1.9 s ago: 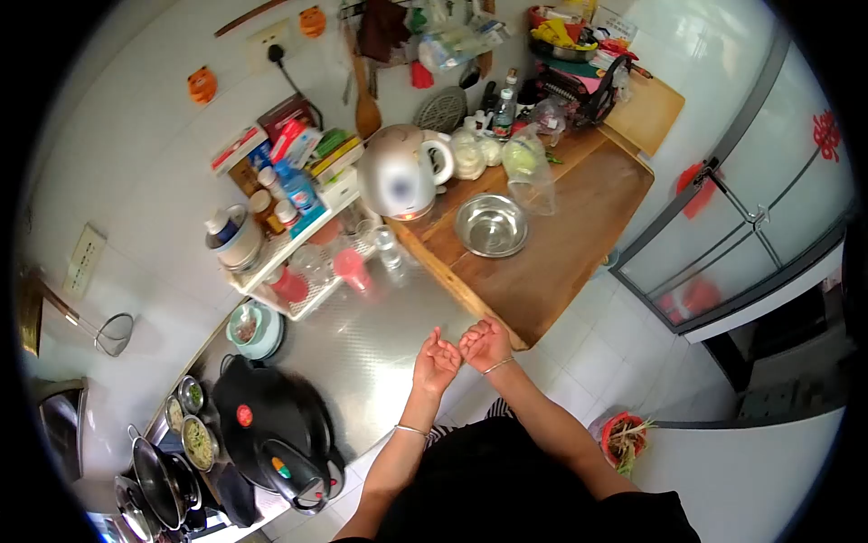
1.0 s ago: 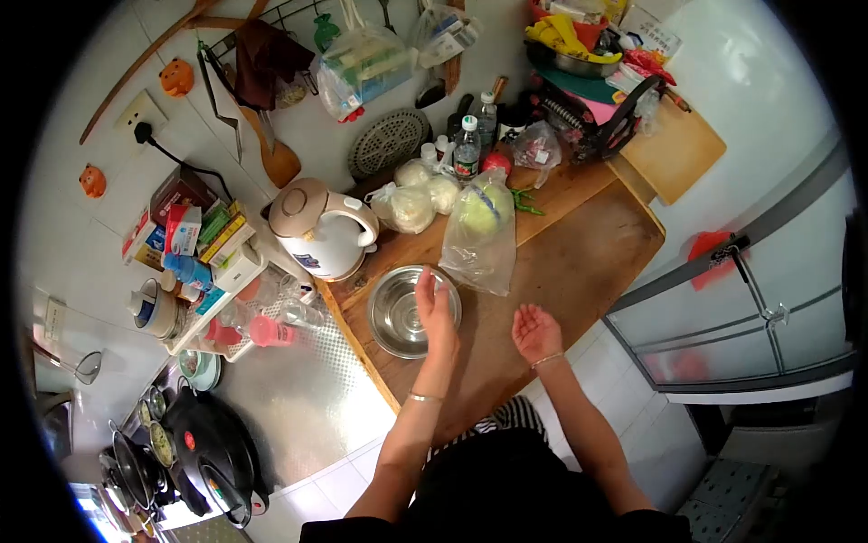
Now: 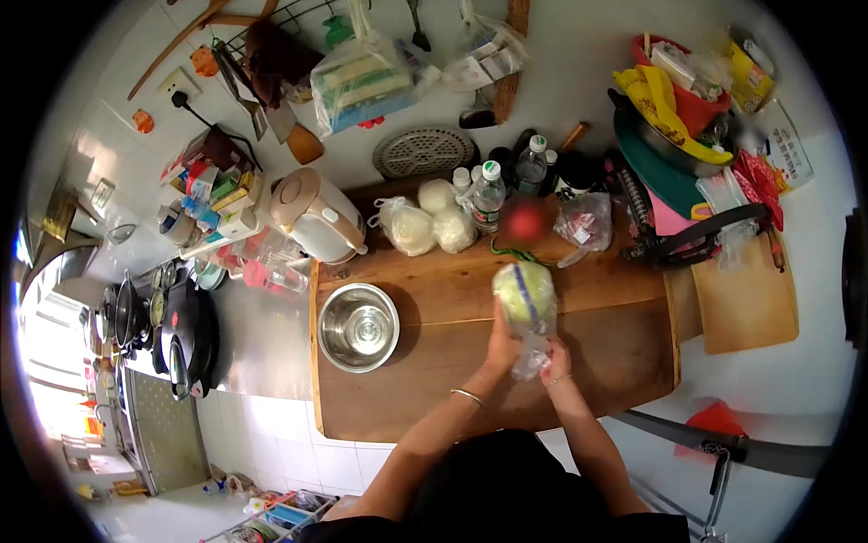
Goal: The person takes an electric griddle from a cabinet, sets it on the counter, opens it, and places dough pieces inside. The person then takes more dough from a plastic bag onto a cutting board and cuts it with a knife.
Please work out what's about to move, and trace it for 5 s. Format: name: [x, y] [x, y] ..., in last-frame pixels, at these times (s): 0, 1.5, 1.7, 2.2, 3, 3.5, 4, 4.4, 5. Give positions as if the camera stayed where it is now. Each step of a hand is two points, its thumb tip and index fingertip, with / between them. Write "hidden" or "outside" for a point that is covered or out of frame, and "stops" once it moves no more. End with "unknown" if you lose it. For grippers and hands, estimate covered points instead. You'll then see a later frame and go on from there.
cabbage in clear plastic bag: [525, 297] [577, 300] stops
clear plastic bag with handles: [407, 227] [402, 228] [405, 226] [429, 279] [425, 369] [413, 377] [393, 379] [390, 382] [378, 369]
stainless steel bowl: [358, 327] [358, 327] [358, 327] [358, 327] [346, 301] stops
left hand: [529, 338]/[498, 295] [366, 357]/[377, 356] [391, 341]/[408, 336] [386, 319]/[400, 310] [342, 335]/[351, 335] [376, 375]/[375, 363] [348, 372]/[354, 369] [377, 379]/[372, 363] [322, 368]/[322, 377]
right hand: [546, 341]/[543, 337] [396, 240]/[401, 218] [390, 216]/[401, 193] [412, 264]/[420, 252] [410, 363]/[413, 352] [389, 370]/[389, 361] [390, 377]/[385, 369] [392, 374]/[379, 366] [407, 350]/[401, 350]

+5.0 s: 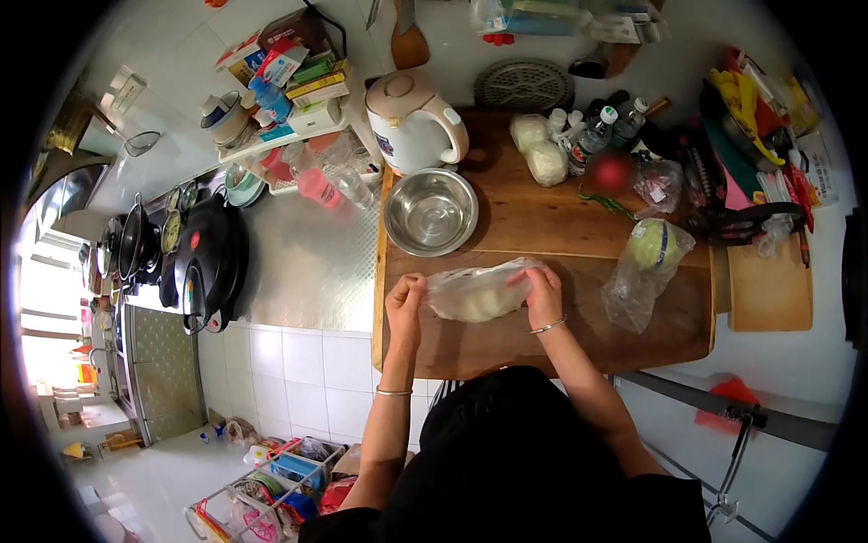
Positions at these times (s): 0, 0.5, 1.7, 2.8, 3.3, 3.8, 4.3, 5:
black electric griddle with hinged lid: [213, 261] [213, 261] [213, 261] [213, 261] [213, 261] [213, 261] [216, 260] [173, 260]
left hand: [426, 283]/[425, 294] [393, 291]/[391, 287] [440, 328]/[423, 278] [336, 364]/[351, 341] [221, 420]/[222, 405] [187, 356]/[190, 350] [187, 327]/[189, 323] [111, 269]/[114, 261]
right hand: [529, 268]/[520, 267] [539, 272]/[531, 275] [517, 290]/[526, 250] [394, 321]/[376, 323] [235, 382]/[231, 383] [220, 309]/[223, 304] [228, 280]/[227, 282] [218, 284]/[229, 280]

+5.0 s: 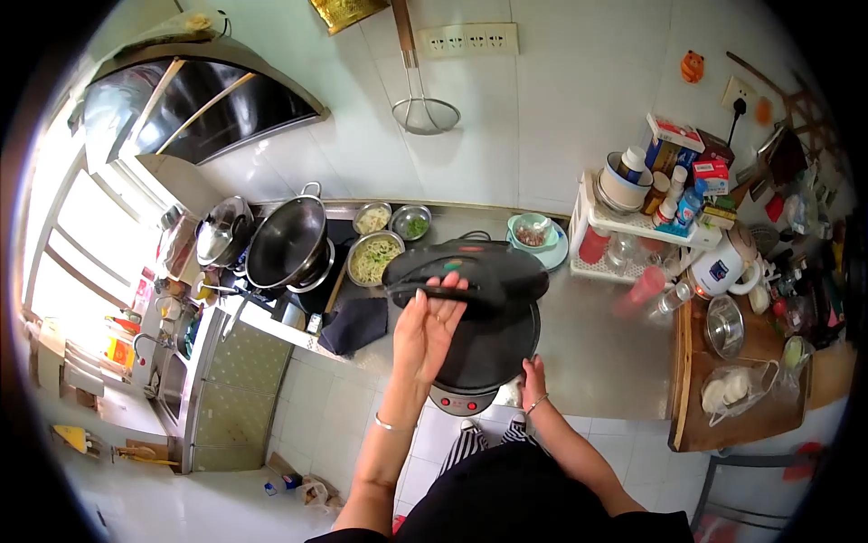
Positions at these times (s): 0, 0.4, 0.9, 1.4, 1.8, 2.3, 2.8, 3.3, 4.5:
black electric griddle with hinged lid: [475, 312] [464, 270] [478, 258] [482, 263] [480, 263] stops
left hand: [419, 292]/[438, 280] [434, 147]/[455, 139] [464, 85]/[480, 88] [471, 79]/[485, 85] [461, 91]/[473, 100] [520, 338]/[531, 336] [662, 432]/[668, 432] [728, 400]/[734, 403] [760, 381]/[751, 372]
right hand: [523, 359]/[521, 356] [509, 305]/[520, 283] [517, 326]/[528, 313] [515, 332]/[520, 320] [510, 328]/[510, 318] [587, 376]/[583, 363] [690, 482]/[692, 471] [756, 441]/[751, 423] [755, 390]/[747, 389]

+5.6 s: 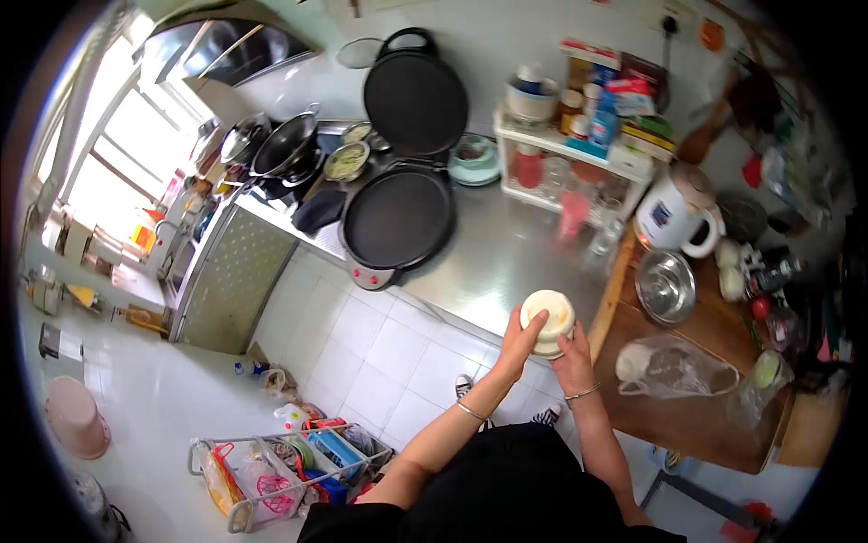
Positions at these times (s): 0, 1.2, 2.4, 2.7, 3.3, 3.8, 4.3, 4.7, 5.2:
round white dough piece: [547, 311] [374, 197] [387, 186] stops
round white dough piece: [547, 333] [393, 216] [391, 201] [395, 189] [413, 184] stops
round white dough piece: [547, 348] [402, 231] [404, 217] [419, 213] [425, 203] stops
left hand: [543, 312]/[535, 305] [369, 196]/[360, 184] [386, 199]/[389, 187] [382, 174]/[398, 179] [389, 192]/[400, 204] [393, 190]/[404, 192] [496, 265]/[510, 268] [557, 340]/[567, 344] [604, 351]/[609, 358]
right hand: [560, 335]/[562, 312] [395, 209]/[397, 207] [392, 200]/[402, 193] [407, 200]/[420, 192] [414, 206]/[414, 186] [416, 206]/[428, 199] [543, 311]/[544, 301] [634, 388]/[637, 384] [660, 364]/[663, 360]

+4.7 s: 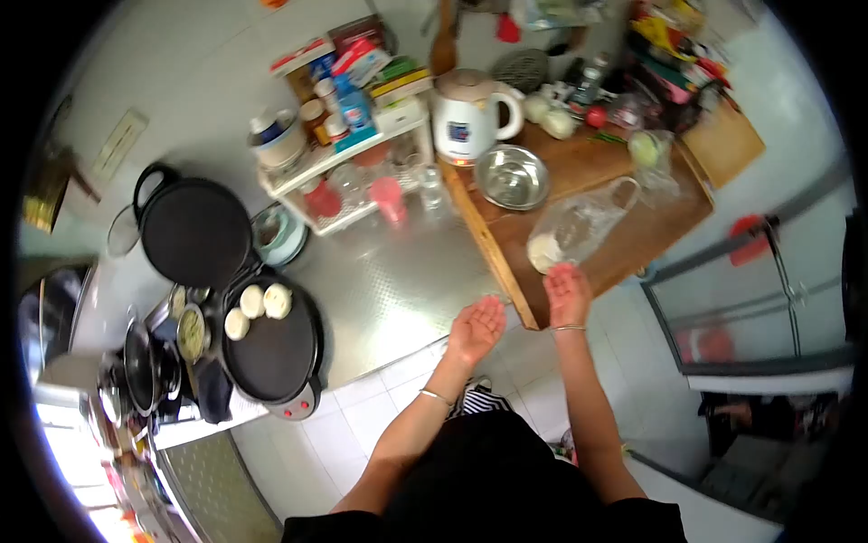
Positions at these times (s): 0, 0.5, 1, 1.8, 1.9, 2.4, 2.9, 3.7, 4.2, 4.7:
clear plastic bag with handles: [578, 228] [576, 227] [583, 237] [573, 241] [569, 234] [592, 216] stops
round white dough piece: [545, 252] [545, 252] [546, 251] [578, 224] [589, 215] [435, 308] [283, 407] [240, 359] stops
left hand: [476, 305]/[486, 299] [516, 271]/[524, 270] [535, 252]/[537, 256] [540, 257]/[543, 257] [538, 257]/[539, 256] [423, 336]/[395, 325] [286, 414]/[262, 410] [233, 367]/[238, 365] [225, 371]/[231, 367] [213, 379]/[222, 366]
right hand: [569, 272]/[568, 268] [565, 232]/[564, 228] [549, 241]/[544, 235] [586, 215]/[571, 213] [596, 206]/[575, 204] [437, 299]/[410, 294] [275, 397]/[274, 398] [229, 349]/[240, 355] [238, 357]/[240, 348] [241, 337]/[238, 343]

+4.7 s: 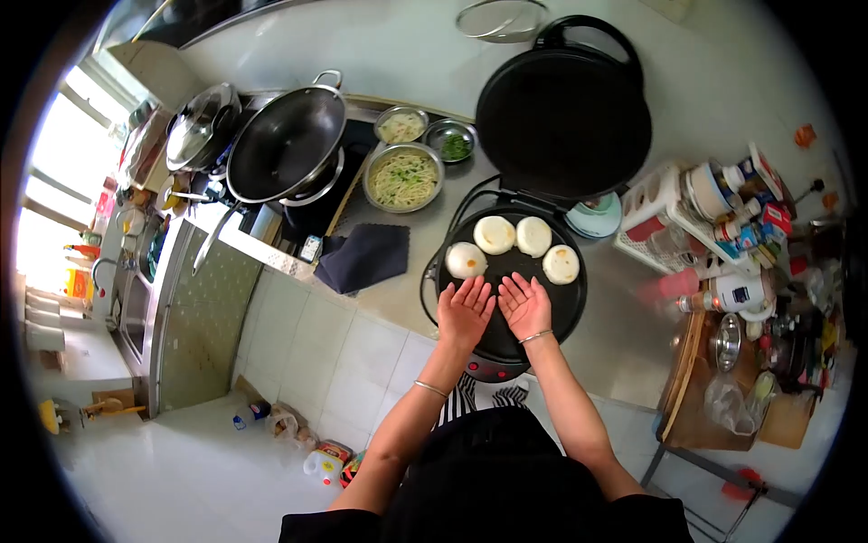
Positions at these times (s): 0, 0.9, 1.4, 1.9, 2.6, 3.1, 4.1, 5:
clear plastic bag with handles: [728, 403] [728, 403] [728, 403] [728, 403] [747, 397] [754, 373] [745, 376] [745, 376]
tied plastic bag of dough pieces: [755, 318] [755, 318] [755, 318] [755, 318] [755, 318] [755, 318] [756, 316] [733, 385]
left hand: [453, 284]/[474, 278] [659, 367]/[665, 364] [706, 367]/[709, 368] [728, 392]/[722, 385] [732, 392]/[734, 394] [746, 394]/[747, 393] [757, 333]/[753, 326] [737, 399]/[730, 393]
right hand: [534, 279]/[516, 276] [693, 375]/[692, 367] [726, 392]/[726, 383] [743, 402]/[741, 394] [742, 395]/[740, 388] [755, 386]/[760, 376] [760, 338]/[761, 331] [732, 407]/[732, 405]

